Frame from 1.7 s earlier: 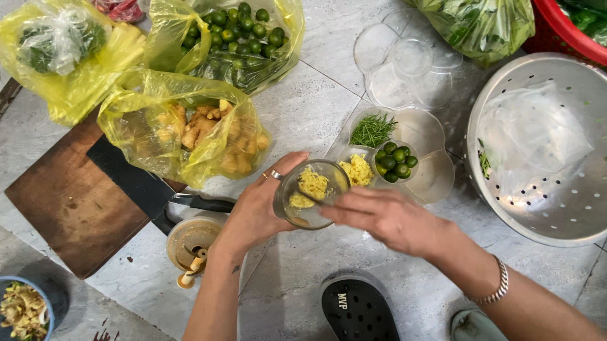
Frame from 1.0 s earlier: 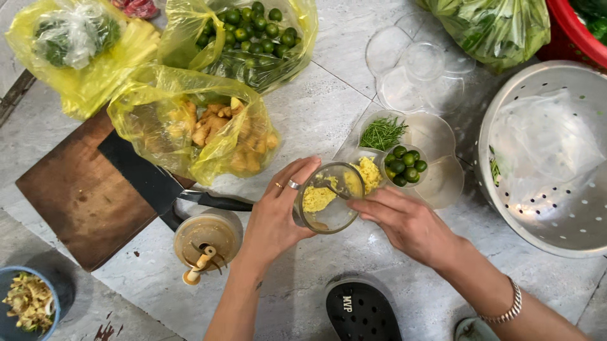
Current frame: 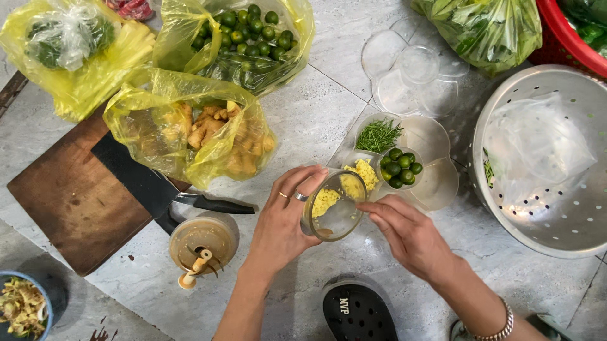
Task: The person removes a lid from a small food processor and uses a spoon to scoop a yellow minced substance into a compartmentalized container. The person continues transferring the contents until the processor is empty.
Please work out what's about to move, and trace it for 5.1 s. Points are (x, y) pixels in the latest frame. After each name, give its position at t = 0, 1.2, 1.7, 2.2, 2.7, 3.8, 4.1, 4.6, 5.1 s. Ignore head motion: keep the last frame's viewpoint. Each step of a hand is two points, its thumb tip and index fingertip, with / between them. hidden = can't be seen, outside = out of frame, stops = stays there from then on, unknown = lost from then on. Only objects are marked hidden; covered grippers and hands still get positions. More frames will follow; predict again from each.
clear food processor bowl: (333, 205) (332, 205) (333, 200) (331, 200) (333, 193) (303, 180) (294, 177) stops
metal spoon: (355, 200) (352, 201) (356, 207) (363, 201) (373, 191) (401, 188) (400, 190) (390, 196) (386, 186)
left hand: (330, 229)/(327, 171) (337, 236)/(326, 172) (339, 233)/(323, 166) (344, 232)/(319, 168) (347, 224)/(314, 166) (324, 212)/(274, 156) (320, 208)/(261, 158) (320, 209)/(262, 160) (321, 207)/(258, 156)
right hand: (372, 214)/(356, 206) (374, 199)/(358, 198) (382, 199)/(361, 205) (393, 189)/(370, 192) (411, 180)/(387, 182) (424, 204)/(409, 192) (437, 212)/(422, 199) (423, 224)/(411, 210) (410, 208)/(396, 196)

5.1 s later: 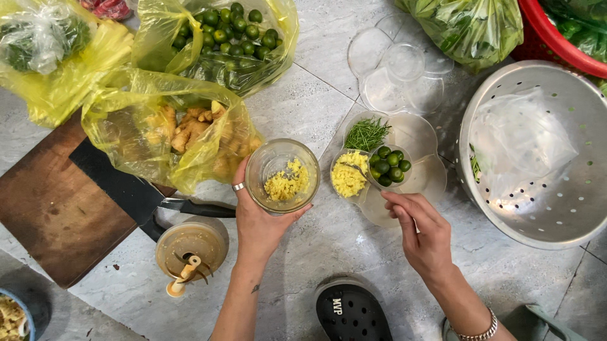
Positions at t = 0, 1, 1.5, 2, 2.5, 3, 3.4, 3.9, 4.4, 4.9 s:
clear food processor bowl: (282, 177) (281, 177) (281, 178) (281, 177) (282, 177) (283, 176) (281, 177) (305, 190) (311, 198) (306, 194)
metal spoon: (374, 183) (378, 195) (379, 206) (384, 199) (363, 225) (376, 214) (381, 203) (363, 210) (307, 217) (309, 219)
left hand: (310, 206)/(243, 156) (309, 208)/(247, 159) (309, 208)/(247, 159) (309, 209)/(247, 160) (309, 209)/(248, 159) (309, 208)/(248, 158) (309, 208)/(248, 158) (321, 217)/(279, 163) (319, 224)/(292, 182) (315, 221)/(283, 176)
right hand: (397, 204)/(384, 193) (412, 208)/(403, 205) (403, 223)/(406, 217) (405, 220)/(407, 214) (389, 245)/(389, 241) (400, 241)/(402, 234) (403, 225)/(404, 223) (404, 229)/(396, 228) (320, 231)/(321, 255) (323, 241)/(322, 265)

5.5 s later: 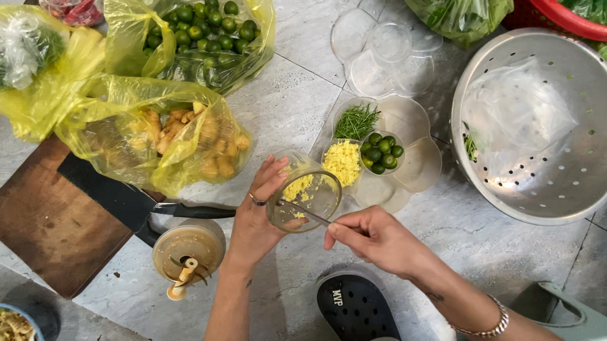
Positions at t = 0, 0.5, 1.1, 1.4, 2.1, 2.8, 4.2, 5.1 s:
metal spoon: (309, 213) (320, 206) (323, 218) (326, 225) (326, 202) (317, 202) (314, 205) (313, 191)
left hand: (313, 215)/(287, 170) (313, 217)/(296, 173) (313, 219)/(299, 173) (310, 217)/(297, 178) (314, 220)/(298, 168) (316, 213)/(285, 156) (315, 217)/(292, 160) (313, 215)/(288, 162)
right hand: (333, 229)/(327, 247) (342, 220)/(338, 236) (348, 232)/(346, 252) (362, 236)/(369, 252) (352, 211)/(357, 228) (334, 208)/(330, 226) (332, 212)/(327, 236) (330, 201)/(328, 219)

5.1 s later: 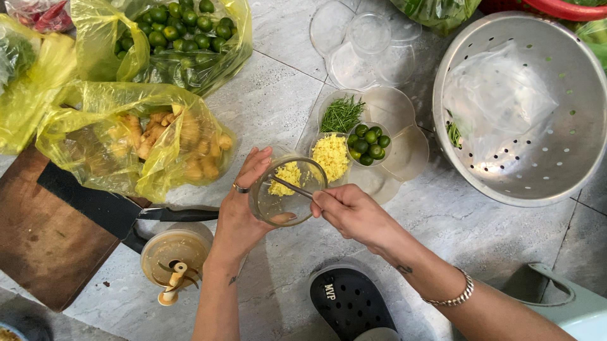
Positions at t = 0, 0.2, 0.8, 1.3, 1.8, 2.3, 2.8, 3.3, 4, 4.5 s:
metal spoon: (297, 189) (299, 199) (295, 184) (300, 186) (314, 181) (310, 183) (306, 202) (312, 200) (316, 185) (317, 183)
left hand: (297, 213)/(268, 160) (299, 215)/(268, 159) (298, 214)/(271, 158) (300, 214)/(270, 155) (305, 213)/(276, 156) (307, 213)/(281, 158) (302, 212)/(274, 158) (307, 213)/(278, 158) stops
right hand: (315, 197)/(313, 215) (318, 204)/(315, 222) (312, 194)/(312, 219) (320, 195)/(318, 219) (335, 191)/(331, 209) (328, 190)/(326, 209) (325, 212)/(329, 233) (345, 212)/(344, 233) (333, 194)/(332, 211) (333, 191)/(336, 204)

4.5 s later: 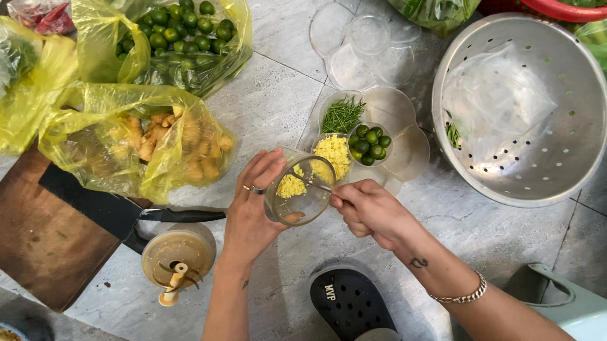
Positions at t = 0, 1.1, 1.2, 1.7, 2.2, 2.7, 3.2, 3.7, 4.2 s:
clear food processor bowl: (298, 188) (299, 189) (298, 189) (300, 188) (301, 188) (300, 187) (298, 185) (296, 191) (309, 197)
metal spoon: (318, 185) (319, 195) (317, 194) (313, 187) (329, 207) (356, 204) (325, 201) (312, 200) (323, 192)
left hand: (310, 211)/(284, 159) (310, 210)/(283, 163) (310, 209)/(283, 168) (313, 201)/(280, 168) (315, 201)/(282, 172) (314, 200)/(280, 169) (319, 201)/(277, 166) (291, 209)/(274, 163) (296, 210)/(300, 169)
right hand: (334, 193)/(337, 205) (337, 210)/(336, 234) (333, 205)/(337, 232) (327, 204)/(332, 215) (344, 223)/(344, 241) (388, 238)/(395, 245) (348, 225)/(352, 239) (341, 210)/(340, 226) (348, 193)/(343, 198)

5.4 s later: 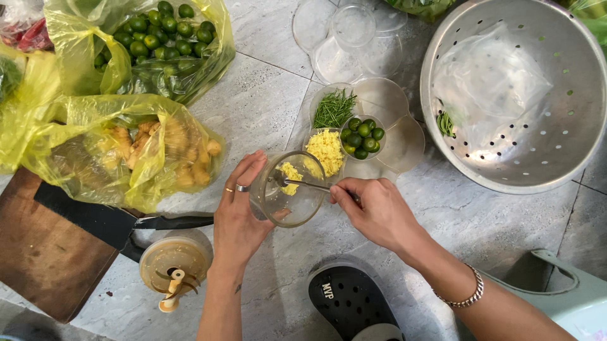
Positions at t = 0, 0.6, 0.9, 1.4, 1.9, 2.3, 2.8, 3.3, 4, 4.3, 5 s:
clear food processor bowl: (288, 188) (295, 187) (297, 189) (297, 186) (296, 172) (301, 166) (304, 167) (303, 167) (307, 166) stops
metal spoon: (309, 185) (311, 180) (321, 176) (326, 182) (317, 192) (332, 180) (326, 175) (326, 171) (323, 184) (325, 180) (336, 181)
left hand: (290, 210)/(264, 161) (299, 208)/(273, 162) (297, 208)/(275, 162) (298, 206)/(273, 161) (286, 193)/(277, 150) (288, 194)/(287, 144) (289, 193)/(295, 145) (292, 192)/(293, 145) (307, 194)/(293, 150) (298, 190)/(291, 150) (305, 196)/(292, 143)
right hand: (338, 191)/(337, 205) (333, 188)/(337, 207) (344, 182)/(338, 198) (341, 186)/(336, 202) (342, 200)/(337, 206) (355, 187)/(350, 190) (348, 173)/(342, 178) (349, 170)/(341, 176) (345, 190)/(342, 199) (348, 190)/(346, 198) (361, 191)/(358, 197)

